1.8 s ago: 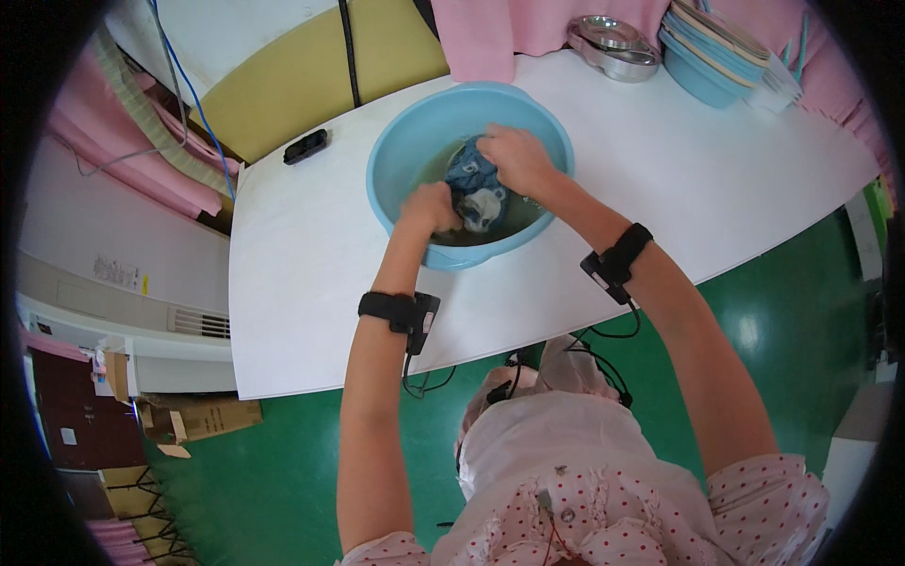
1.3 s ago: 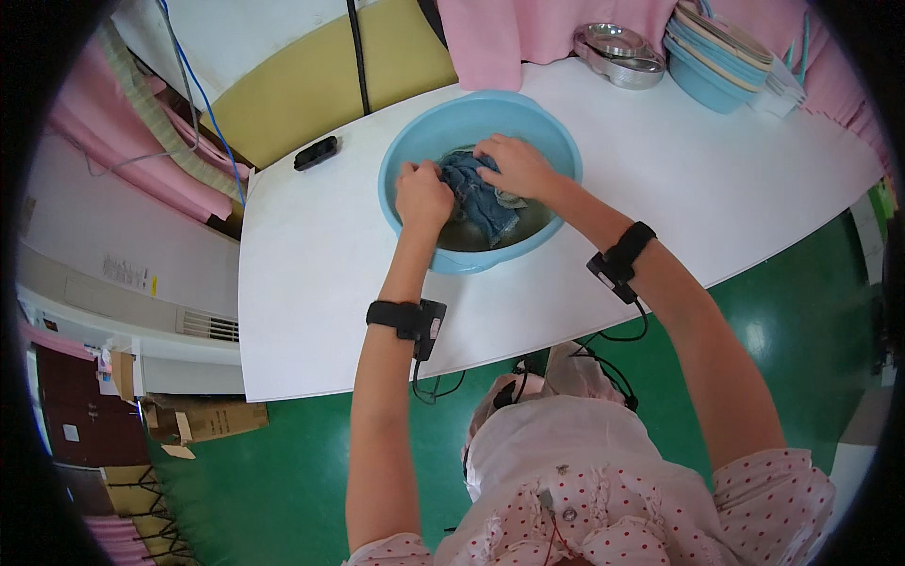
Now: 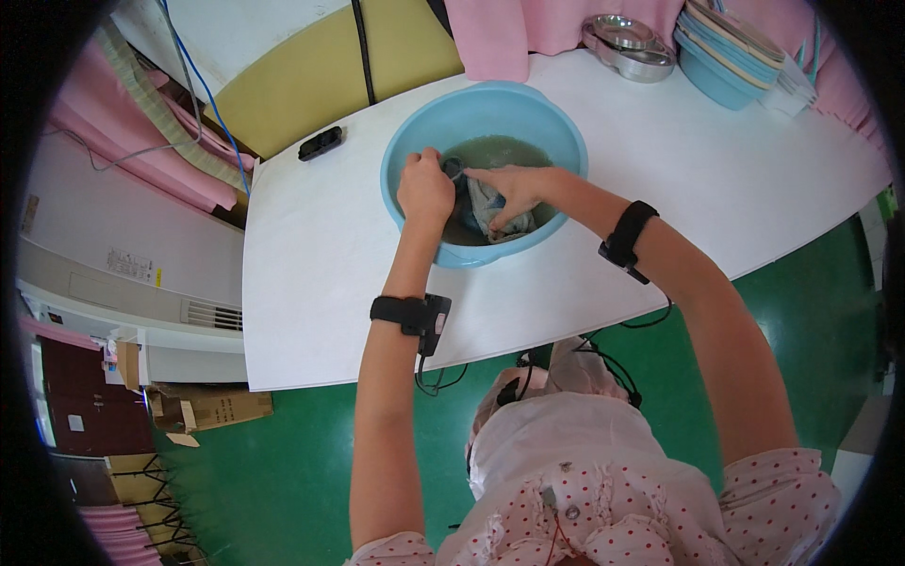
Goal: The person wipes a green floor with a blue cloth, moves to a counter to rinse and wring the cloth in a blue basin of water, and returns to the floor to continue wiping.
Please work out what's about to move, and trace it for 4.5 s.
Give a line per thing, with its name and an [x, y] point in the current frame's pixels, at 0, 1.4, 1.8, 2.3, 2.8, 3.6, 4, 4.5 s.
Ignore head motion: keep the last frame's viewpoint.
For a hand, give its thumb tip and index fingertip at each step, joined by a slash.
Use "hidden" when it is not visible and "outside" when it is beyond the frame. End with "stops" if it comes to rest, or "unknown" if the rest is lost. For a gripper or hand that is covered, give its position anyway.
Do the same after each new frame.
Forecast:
blue bear-print cloth: [488, 202] [454, 149] [470, 159] [474, 147] [477, 143] [466, 156] [461, 159] [472, 170]
left hand: [432, 171]/[436, 158] [442, 130]/[436, 114] [488, 176]/[464, 141] [490, 162]/[453, 126] [483, 149]/[461, 130] [482, 148]/[465, 141] [479, 141]/[467, 127] [479, 144]/[461, 140]
right hand: [498, 227]/[470, 174] [474, 169]/[452, 108] [480, 193]/[451, 134] [474, 166]/[472, 123] [472, 188]/[472, 115] [481, 184]/[465, 144] [465, 196]/[452, 125] [486, 173]/[481, 145]

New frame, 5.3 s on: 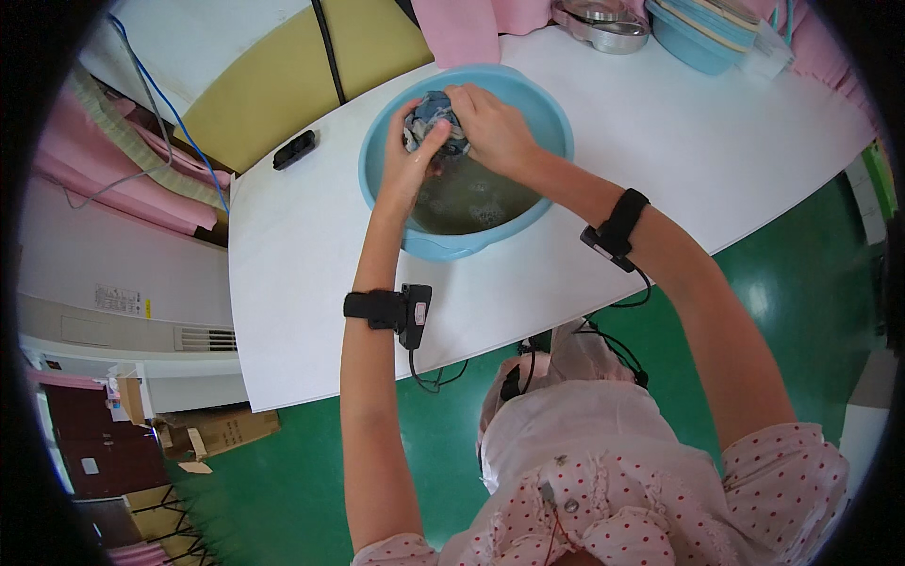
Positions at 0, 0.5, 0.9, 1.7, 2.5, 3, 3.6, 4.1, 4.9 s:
blue bear-print cloth: [433, 125] [440, 137] [437, 137] [443, 133] [444, 138] [442, 129] [585, 48] [617, 172] [586, 207]
left hand: [440, 115]/[421, 101] [426, 119]/[417, 125] [421, 119]/[416, 128] [474, 158]/[426, 117] [458, 160]/[430, 123] [460, 159]/[425, 121] [421, 138]/[398, 104] [536, 265]/[561, 246] [575, 245]/[576, 203]
right hand: [467, 128]/[449, 91] [466, 149]/[458, 115] [467, 153]/[456, 114] [468, 148]/[460, 110] [470, 147]/[459, 113] [470, 148]/[458, 109] [569, 83]/[579, 76] [650, 189]/[653, 162] [602, 220]/[602, 191]

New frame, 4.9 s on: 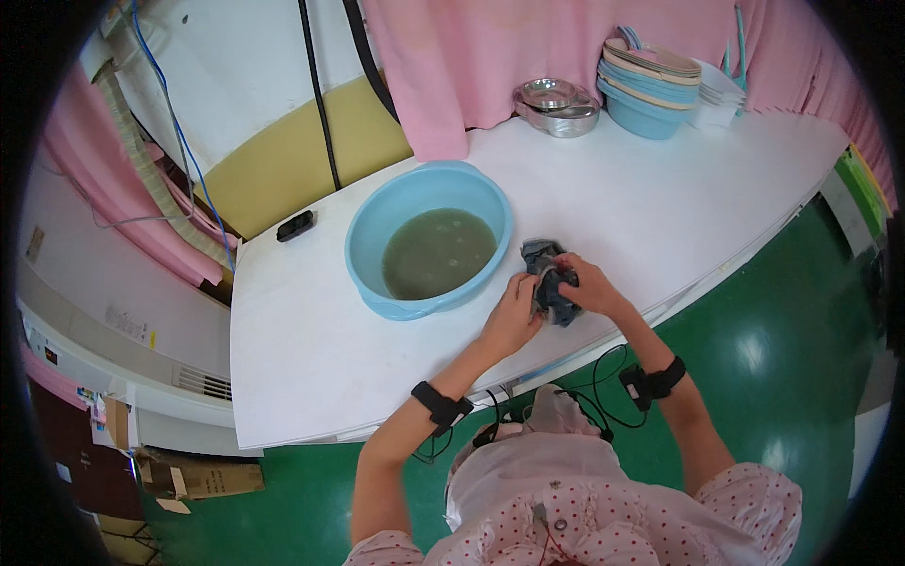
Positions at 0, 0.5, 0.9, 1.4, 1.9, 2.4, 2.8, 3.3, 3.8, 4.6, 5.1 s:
blue bear-print cloth: [549, 280] [556, 304] [554, 287] [531, 289] [662, 225] [628, 283] [624, 292] [638, 313] [651, 308] [698, 337] [693, 174]
left hand: [536, 314]/[535, 277] [540, 310]/[535, 274] [506, 294]/[490, 266] [496, 291]/[474, 244] [611, 187]/[620, 157] [559, 334]/[580, 293] [549, 340]/[568, 324] [609, 317]/[619, 289] [623, 344]/[627, 322] [674, 299]/[662, 267] [620, 120]/[611, 108]
right hand: [559, 290]/[558, 265] [578, 315]/[586, 292] [652, 219]/[654, 208] [659, 243]/[644, 224] [773, 146]/[772, 122] [578, 349]/[565, 331] [616, 350]/[606, 318] [604, 385]/[620, 310] [687, 338]/[686, 319] [762, 258]/[757, 285] [726, 211]/[722, 215]

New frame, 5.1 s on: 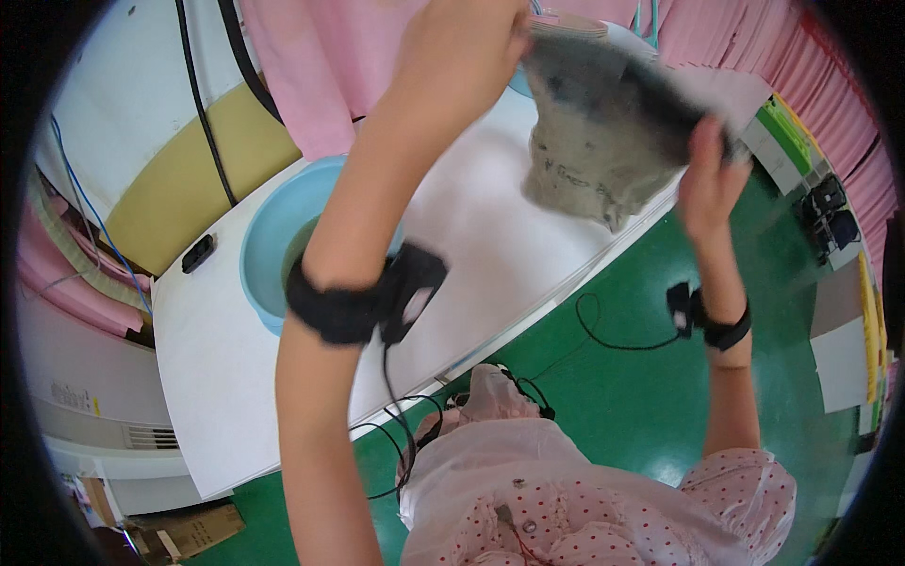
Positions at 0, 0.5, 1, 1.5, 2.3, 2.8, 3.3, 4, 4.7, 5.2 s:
blue bear-print cloth: [608, 130] [508, 266] [474, 289] [470, 288] [535, 258] [579, 210] [639, 168] [696, 138] [726, 117] [729, 118]
left hand: [514, 78]/[502, 65] [403, 362]/[416, 353] [388, 397]/[380, 364] [432, 382]/[418, 342] [500, 319]/[474, 294] [558, 256]/[530, 241] [629, 192]/[608, 182] [689, 144]/[675, 136] [732, 134]/[726, 122] [741, 138]/[735, 127]
right hand: [652, 164]/[647, 171] [588, 243]/[587, 223] [558, 220]/[564, 200] [549, 200]/[551, 184] [554, 279]/[540, 260] [616, 218]/[601, 205] [663, 175]/[654, 162] [709, 138]/[704, 129] [731, 116]/[726, 109] [726, 108]/[721, 99]

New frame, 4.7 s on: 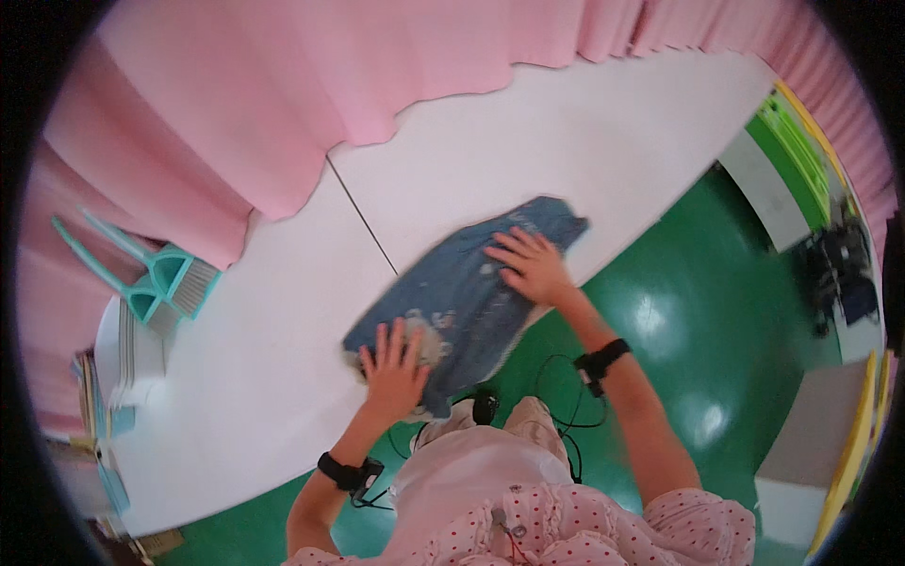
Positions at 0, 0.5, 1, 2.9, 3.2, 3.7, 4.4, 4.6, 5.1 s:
blue bear-print cloth: [460, 300] [537, 259] [514, 285] [183, 446] [173, 448] [144, 446] [135, 488] [135, 495] [125, 495]
left hand: [436, 371]/[431, 332] [520, 347]/[502, 321] [511, 348]/[508, 328] [212, 505]/[187, 480] [200, 500]/[178, 480] [167, 492]/[149, 473] [154, 511]/[143, 501] [154, 518]/[143, 508] [139, 516]/[126, 507]
right hand: [522, 270]/[507, 247] [577, 201]/[567, 173] [486, 296]/[450, 256] [175, 443]/[163, 424] [168, 449]/[154, 421] [143, 447]/[131, 414] [142, 500]/[134, 495] [139, 506]/[130, 499] [124, 494]/[115, 480]

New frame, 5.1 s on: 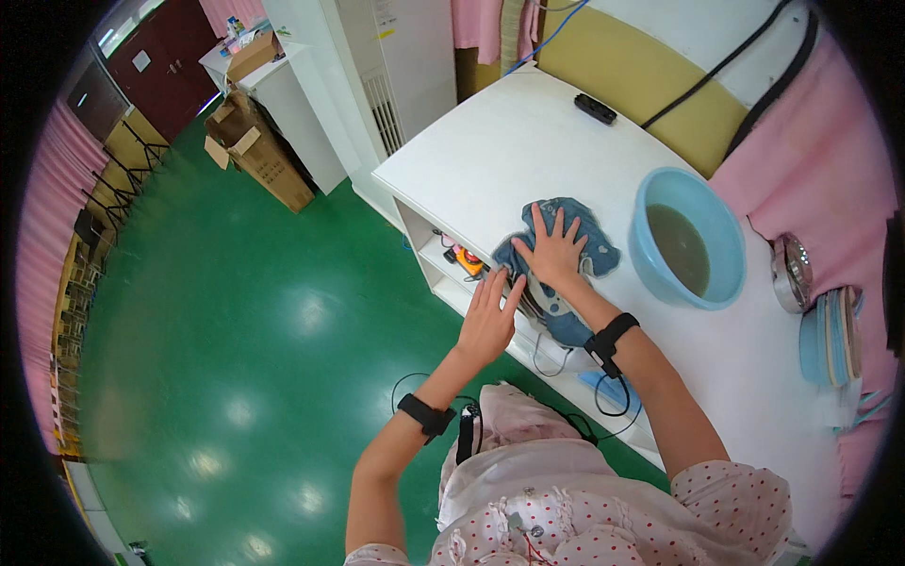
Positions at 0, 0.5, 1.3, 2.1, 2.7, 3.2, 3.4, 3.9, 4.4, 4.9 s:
blue bear-print cloth: [557, 272] [469, 195] [243, 203] [138, 289] [115, 317] [107, 338] [112, 351] [129, 358] [145, 384] [171, 413]
left hand: [507, 319]/[519, 277] [423, 213]/[429, 199] [221, 223]/[219, 213] [128, 339]/[124, 336] [109, 355]/[106, 356] [103, 376]/[101, 373] [107, 379]/[103, 379] [134, 395]/[135, 403] [161, 431]/[160, 433] [184, 421]/[177, 426]
right hand: [515, 241]/[535, 206] [442, 176]/[451, 150] [255, 198]/[255, 185] [160, 244]/[155, 242] [127, 274]/[126, 273] [114, 305]/[112, 310] [123, 309]/[119, 317] [129, 314]/[128, 313] [136, 354]/[137, 355] [169, 386]/[168, 399]

